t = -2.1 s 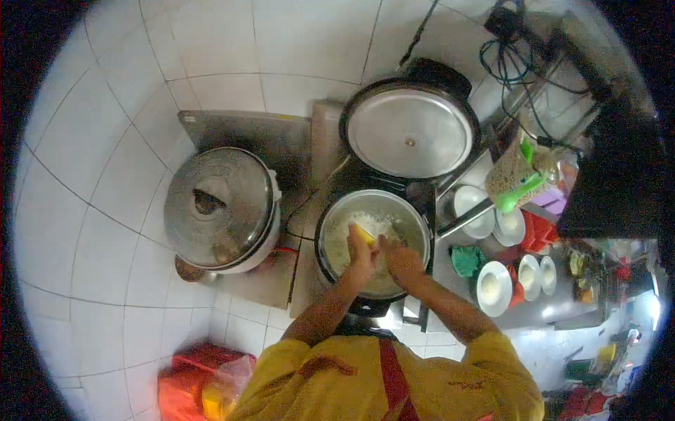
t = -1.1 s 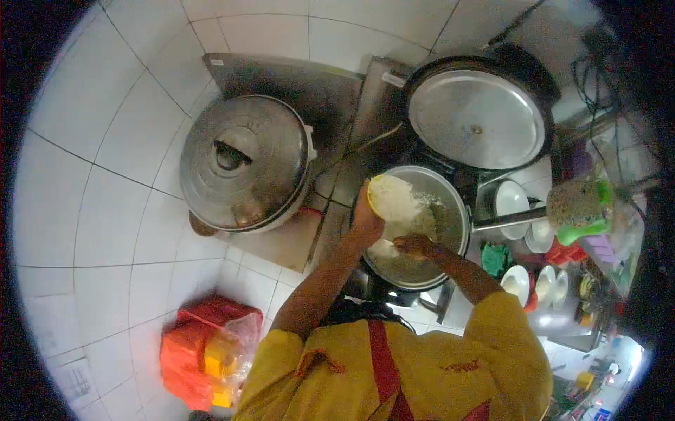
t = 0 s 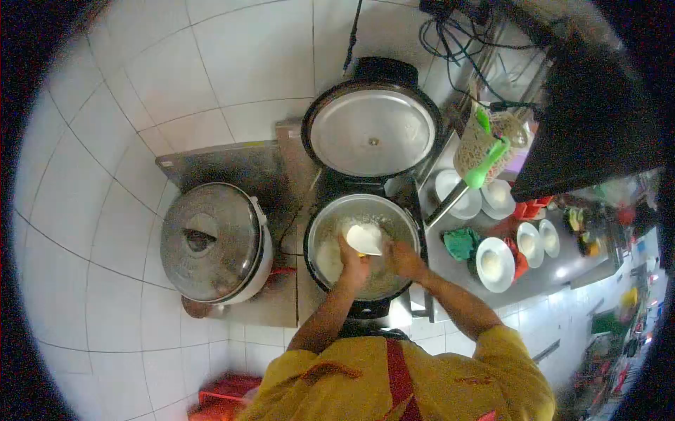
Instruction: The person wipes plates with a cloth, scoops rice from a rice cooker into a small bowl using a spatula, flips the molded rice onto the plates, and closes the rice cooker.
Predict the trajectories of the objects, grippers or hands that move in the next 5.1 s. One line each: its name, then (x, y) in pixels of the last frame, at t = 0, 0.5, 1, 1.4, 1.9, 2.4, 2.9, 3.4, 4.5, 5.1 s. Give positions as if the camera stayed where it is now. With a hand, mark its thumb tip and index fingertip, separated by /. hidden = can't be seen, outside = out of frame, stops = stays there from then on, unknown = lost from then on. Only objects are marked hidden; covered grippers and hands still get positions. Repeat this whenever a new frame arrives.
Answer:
small yellow bowl: (362, 243) (350, 243) (352, 251) (357, 251) (349, 245) (346, 240) (386, 248) (448, 264) (465, 193) (459, 286)
white rice spatula: (369, 240) (359, 238) (362, 233) (371, 226) (366, 229) (385, 234) (444, 262) (488, 276) (523, 321) (476, 267)
left hand: (338, 234)/(355, 226) (331, 235)/(348, 226) (334, 244)/(350, 233) (341, 242)/(354, 236) (336, 237)/(350, 230) (338, 236)/(342, 225) (370, 241)/(385, 230) (441, 254)/(455, 251) (465, 185)/(456, 182) (454, 260)/(470, 274)
right hand: (386, 254)/(387, 247) (380, 251)/(383, 242) (377, 248)/(380, 245) (388, 240)/(390, 235) (385, 241)/(388, 241) (401, 244)/(409, 246) (455, 268)/(451, 277) (501, 284)/(488, 301) (529, 327)/(517, 345) (479, 287)/(477, 282)

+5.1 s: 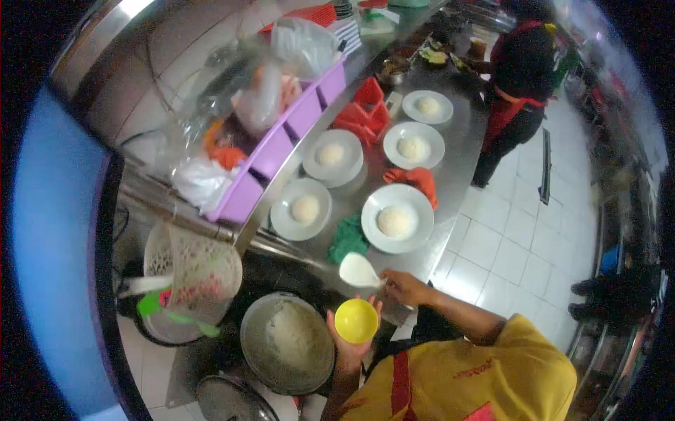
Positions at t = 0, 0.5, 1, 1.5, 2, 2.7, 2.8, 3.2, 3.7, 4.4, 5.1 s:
small yellow bowl: (356, 321) (360, 287) (353, 312) (349, 324) (350, 293) (387, 227) (387, 228) (380, 252) (385, 305) (374, 339) (374, 307)
white rice spatula: (363, 273) (360, 262) (349, 291) (346, 303) (354, 272) (382, 210) (379, 211) (364, 234) (359, 295) (353, 328) (358, 291)
white plate with rice: (332, 157) (332, 157) (339, 163) (336, 155) (437, 160) (463, 142) (461, 145) (459, 137) stops
left hand: (326, 311)/(359, 295) (331, 284)/(356, 257) (327, 325)/(338, 296) (321, 335)/(332, 307) (322, 292)/(343, 266) (362, 229)/(371, 212) (361, 230)/(369, 214) (349, 263)/(358, 234) (354, 325)/(360, 289) (348, 361)/(348, 327) (344, 318)/(354, 287)
right hand: (386, 285)/(382, 279) (359, 159)/(364, 159) (350, 157)/(355, 156) (350, 159)/(349, 152) (463, 162)/(458, 162) (478, 142)/(482, 149) (477, 149)/(483, 156) (419, 143)/(414, 138) (376, 279)/(375, 288) (325, 163)/(333, 152) (419, 185)/(407, 173)

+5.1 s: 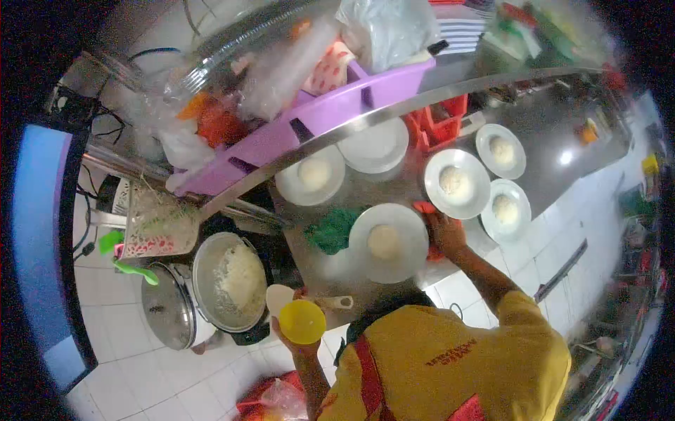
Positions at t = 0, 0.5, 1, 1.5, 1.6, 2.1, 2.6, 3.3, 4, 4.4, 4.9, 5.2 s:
small yellow bowl: (302, 322) (297, 326) (299, 332) (291, 321) (291, 321) (289, 325) (290, 316) (294, 317) (263, 413) (253, 404) (210, 351) (215, 297)
white rice spatula: (297, 300) (292, 303) (290, 310) (286, 300) (287, 299) (283, 304) (282, 293) (270, 294) (253, 273) (252, 278) (240, 290) (199, 287)
orange-red cloth: (431, 226) (441, 201) (377, 151) (364, 159) (369, 171) (402, 191) (375, 165) (397, 193) stops
left hand: (270, 318)/(299, 292) (266, 324)/(293, 297) (266, 335)/(288, 304) (262, 321)/(282, 297) (261, 321)/(283, 297) (258, 327)/(277, 302) (257, 317)/(280, 292) (262, 312)/(288, 289) (252, 420)/(250, 402) (242, 411)/(242, 392) (203, 353)/(204, 345) (202, 300)/(204, 287)
right hand: (433, 228)/(430, 209) (450, 197)/(447, 186) (347, 144)/(357, 125) (359, 146)/(351, 149) (364, 166)/(357, 151) (398, 183)/(397, 181) (357, 149)/(358, 145) (303, 287)/(304, 284) (255, 269)/(251, 263) (255, 284)/(253, 275) (244, 285)/(245, 281) (211, 289)/(210, 281)

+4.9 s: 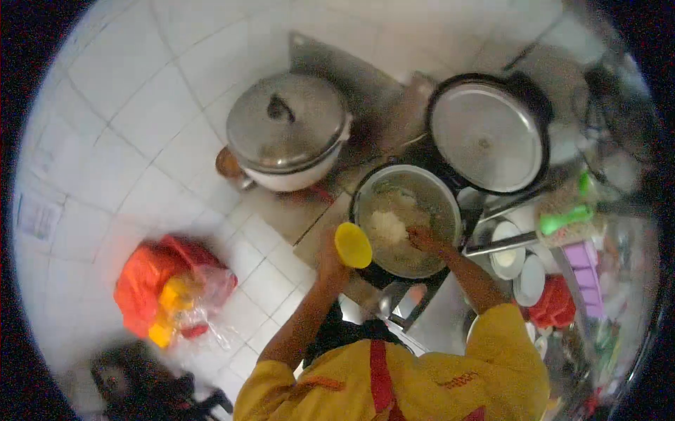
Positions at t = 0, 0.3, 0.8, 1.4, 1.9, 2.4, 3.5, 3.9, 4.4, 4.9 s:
small yellow bowl: (353, 245) (412, 222) (424, 220) (387, 210) (378, 206) (401, 214) (408, 215) (411, 211) (402, 216) (405, 209)
white rice spatula: (392, 228) (430, 206) (432, 224) (410, 229) (395, 232) (421, 210) (416, 210) (403, 210) (401, 211) (476, 112)
left hand: (352, 240)/(344, 228) (401, 206)/(413, 202) (416, 210)/(431, 205) (374, 191)/(393, 194) (360, 188)/(383, 190) (393, 204)/(405, 204) (405, 204)/(412, 198) (418, 223)/(414, 202) (394, 204)/(408, 204) (398, 202)/(411, 197)
right hand: (407, 235)/(404, 231) (446, 228)/(445, 219) (450, 244)/(445, 245) (400, 242)/(402, 238) (398, 234)/(398, 233) (425, 242)/(427, 227) (434, 221)/(435, 218) (415, 229)/(419, 228) (423, 224)/(426, 222) (493, 138)/(504, 121)

